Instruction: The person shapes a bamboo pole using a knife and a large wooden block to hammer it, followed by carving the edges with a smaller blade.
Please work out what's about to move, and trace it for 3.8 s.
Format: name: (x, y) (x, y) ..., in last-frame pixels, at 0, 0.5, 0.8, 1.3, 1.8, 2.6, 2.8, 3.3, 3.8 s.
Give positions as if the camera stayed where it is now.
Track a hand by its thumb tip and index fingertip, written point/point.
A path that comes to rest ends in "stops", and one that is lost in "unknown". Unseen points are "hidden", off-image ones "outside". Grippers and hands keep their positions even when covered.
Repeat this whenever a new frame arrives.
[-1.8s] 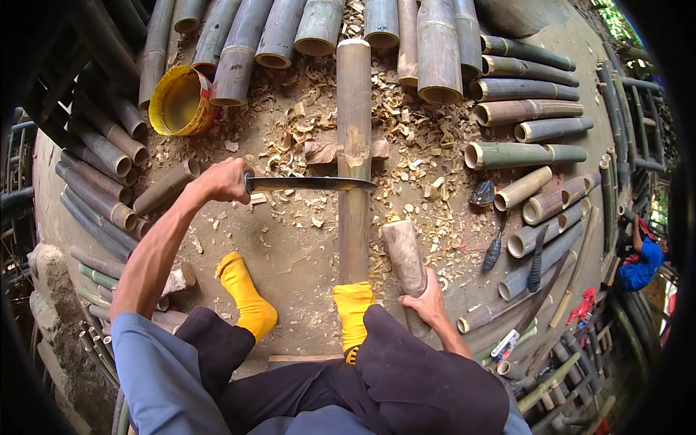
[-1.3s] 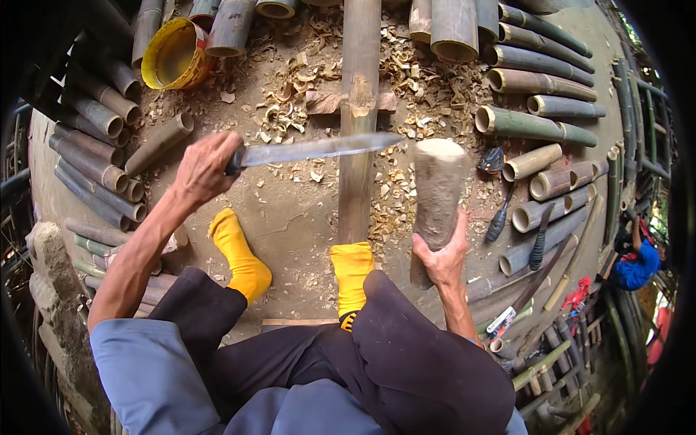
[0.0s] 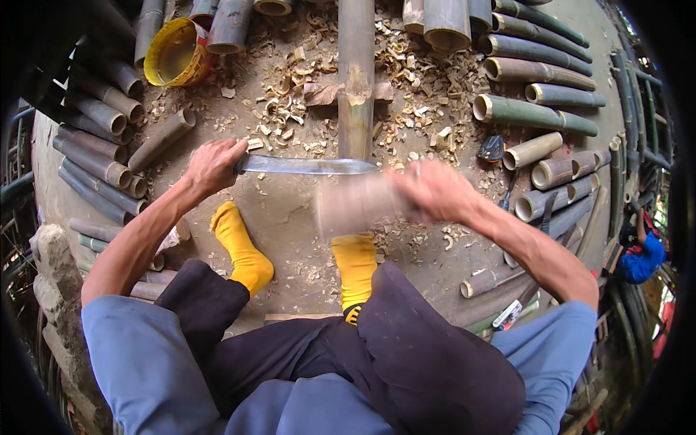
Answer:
long machete knife: (296, 165) (294, 157) (295, 153) (304, 147) (306, 142) (304, 157) (304, 161) (314, 200) (136, 93)
thick wooden log mallet: (375, 202) (334, 246) (346, 195) (312, 330) (361, 173) (432, 191) (432, 194) (432, 197) (427, 193)
left hand: (232, 163)/(236, 153) (234, 155)/(237, 148) (234, 150)/(238, 143) (243, 147)/(246, 139) (246, 141)/(248, 132) (246, 152)/(248, 137) (243, 155)/(246, 140) (263, 229)/(257, 205) (108, 155)/(98, 144)
right hand: (409, 228)/(384, 196) (378, 265)/(353, 218) (385, 208)/(373, 174) (364, 307)/(318, 288) (394, 202)/(386, 169) (417, 219)/(451, 189) (419, 224)/(455, 190) (416, 225)/(454, 194) (411, 223)/(449, 193)

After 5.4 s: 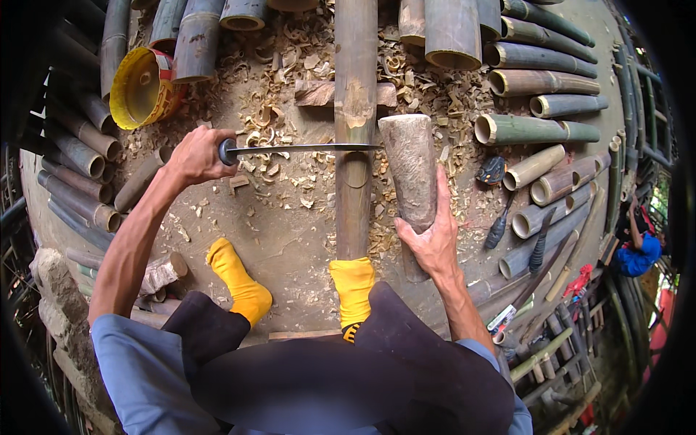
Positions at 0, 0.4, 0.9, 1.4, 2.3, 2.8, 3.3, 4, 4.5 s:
long machete knife: (291, 148) (294, 148) (289, 145) (283, 149) (285, 161) (285, 161) (289, 162) (290, 210) (288, 201)
thick wooden log mallet: (413, 187) (418, 186) (392, 141) (388, 115) (423, 220) (428, 226) (430, 224) (430, 229) (399, 247)
short reddish wooden support block: (346, 94) (346, 94) (346, 94) (346, 94) (345, 93) (343, 136) stops
left hand: (231, 164)/(224, 150) (229, 162)/(222, 150) (227, 158)/(221, 149) (224, 157)/(218, 149) (308, 107)/(323, 78) (280, 116)/(274, 94) (230, 195)/(234, 174) (230, 205)/(224, 194) (224, 194)/(223, 185)
right hand: (402, 221)/(444, 165) (409, 222)/(447, 162) (396, 191)/(413, 98) (391, 162)/(413, 64) (414, 248)/(447, 231) (416, 248)/(449, 231) (418, 250)/(449, 228) (411, 255)/(439, 229) (397, 278)/(424, 240)

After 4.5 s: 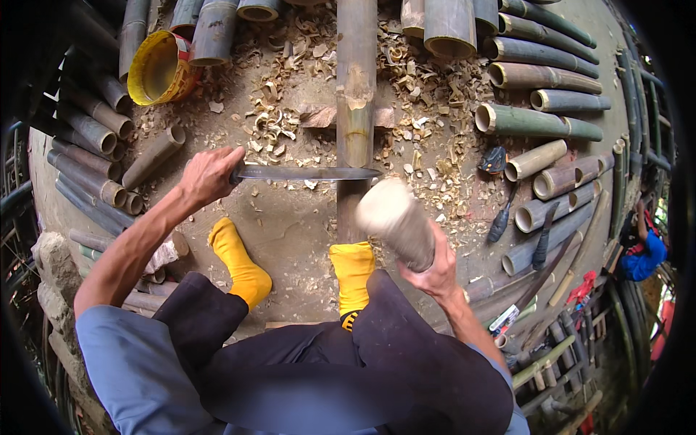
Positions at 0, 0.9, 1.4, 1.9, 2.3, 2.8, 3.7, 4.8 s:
long machete knife: (294, 173) (298, 167) (303, 162) (295, 163) (297, 168) (259, 35) (307, 119) (298, 127)
thick wooden log mallet: (402, 231) (347, 214) (360, 240) (402, 166) (461, 177) (451, 210) (455, 176) (417, 129)
left hand: (233, 172)/(232, 162) (234, 158)/(239, 148) (236, 156)/(241, 148) (232, 165)/(239, 153) (238, 173)/(238, 163) (244, 90)/(243, 78) (245, 135)/(237, 124) (235, 138)/(230, 129)
right hand: (399, 262)/(427, 224) (381, 241)/(379, 205) (391, 237)/(385, 197) (396, 211)/(426, 161) (440, 203)/(464, 181) (430, 233)/(454, 212) (434, 207)/(471, 164) (414, 172)/(447, 95)

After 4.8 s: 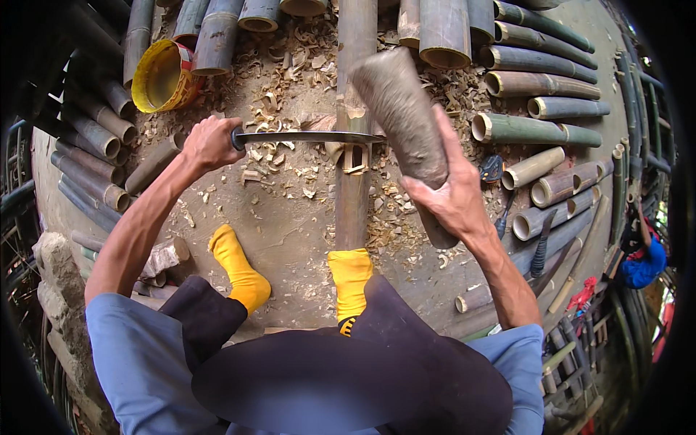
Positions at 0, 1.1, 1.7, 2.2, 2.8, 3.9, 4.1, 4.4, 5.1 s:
long machete knife: (296, 137) (268, 147) (305, 176) (300, 168) (282, 92) (299, 142) (301, 142) (302, 143) (310, 171)
thick wooden log mallet: (411, 139) (351, 161) (429, 191) (368, 203) (446, 174) (373, 141) (376, 92) (367, 122) (435, 167)
left hand: (235, 146)/(230, 138) (240, 163)/(236, 151) (246, 177)/(248, 164) (243, 164)/(246, 154) (254, 157)/(246, 142) (252, 155)/(248, 142) (248, 156)/(244, 146) (251, 158)/(250, 141) (251, 168)/(253, 157)
right hand: (408, 181)/(440, 105) (375, 203)/(358, 131) (411, 214)/(449, 173) (388, 235)/(392, 184) (422, 206)/(459, 166) (400, 179)/(398, 110) (389, 149)/(398, 54) (383, 167)/(374, 86) (424, 202)/(464, 148)

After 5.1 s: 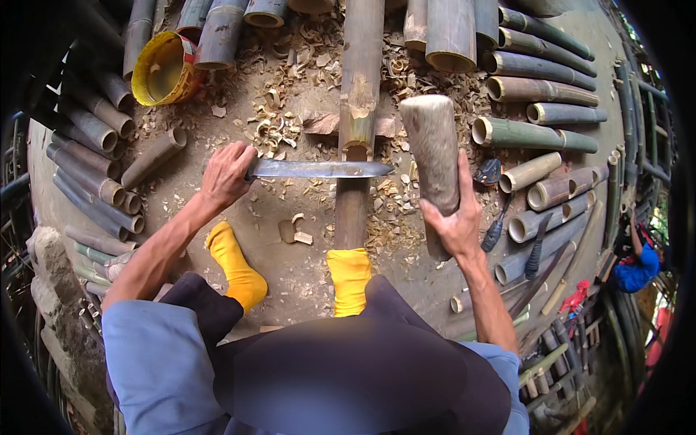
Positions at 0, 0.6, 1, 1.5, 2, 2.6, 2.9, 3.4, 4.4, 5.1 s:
long machete knife: (309, 170) (304, 163) (349, 93) (460, 161) (463, 144) stops
thick wooden log mallet: (435, 169) (348, 208) (429, 214) (426, 220) stops
small bamboo chip: (286, 231) (286, 231) (311, 223) (347, 212) (387, 199) hidden hidden hidden hidden hidden
left hand: (249, 166)/(252, 154) (244, 160)/(247, 150) (376, 173)/(369, 168) (292, 244)/(303, 229) (392, 227)/(404, 177) (338, 100)/(330, 70) outside outside outside (355, 181)/(349, 172)
right hand: (424, 203)/(466, 151) (378, 236)/(377, 201) (399, 252)/(442, 213) (452, 217)/(468, 209) (392, 205)/(378, 183) (515, 60)/(528, 41) (408, 9)/(417, 4) outside (439, 222)/(449, 202) (487, 253)/(502, 247)

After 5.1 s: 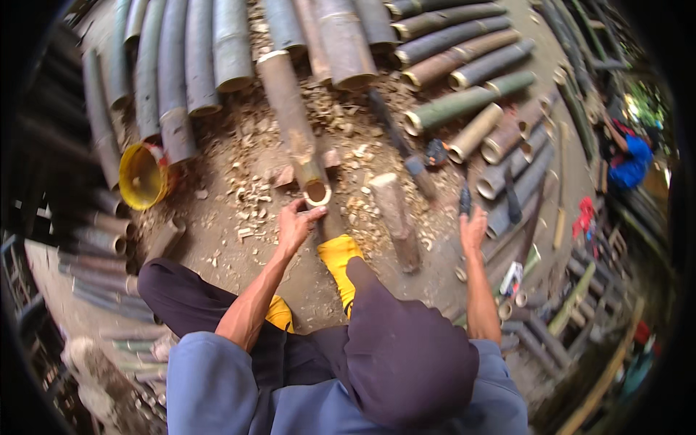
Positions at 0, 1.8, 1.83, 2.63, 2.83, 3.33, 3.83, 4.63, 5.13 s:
small curved carving knife with black handle: (511, 196) (346, 183) (355, 192) (336, 228) (339, 226) (345, 157) (333, 226) (343, 195) (343, 196)
left hand: (322, 209)/(316, 203) (348, 226)/(346, 205) (348, 226)/(347, 205) (333, 210)/(343, 221) (338, 206)/(346, 217) (312, 186)/(324, 174) (332, 212)/(341, 224) (344, 187)/(355, 194) (367, 233)/(356, 219)
right hand: (464, 216)/(476, 205) (353, 202)/(339, 183) (360, 210)/(343, 186) (349, 243)/(336, 220) (344, 235)/(336, 206) (336, 180)/(334, 176) (341, 239)/(337, 221) (353, 202)/(349, 187) (339, 208)/(336, 174)

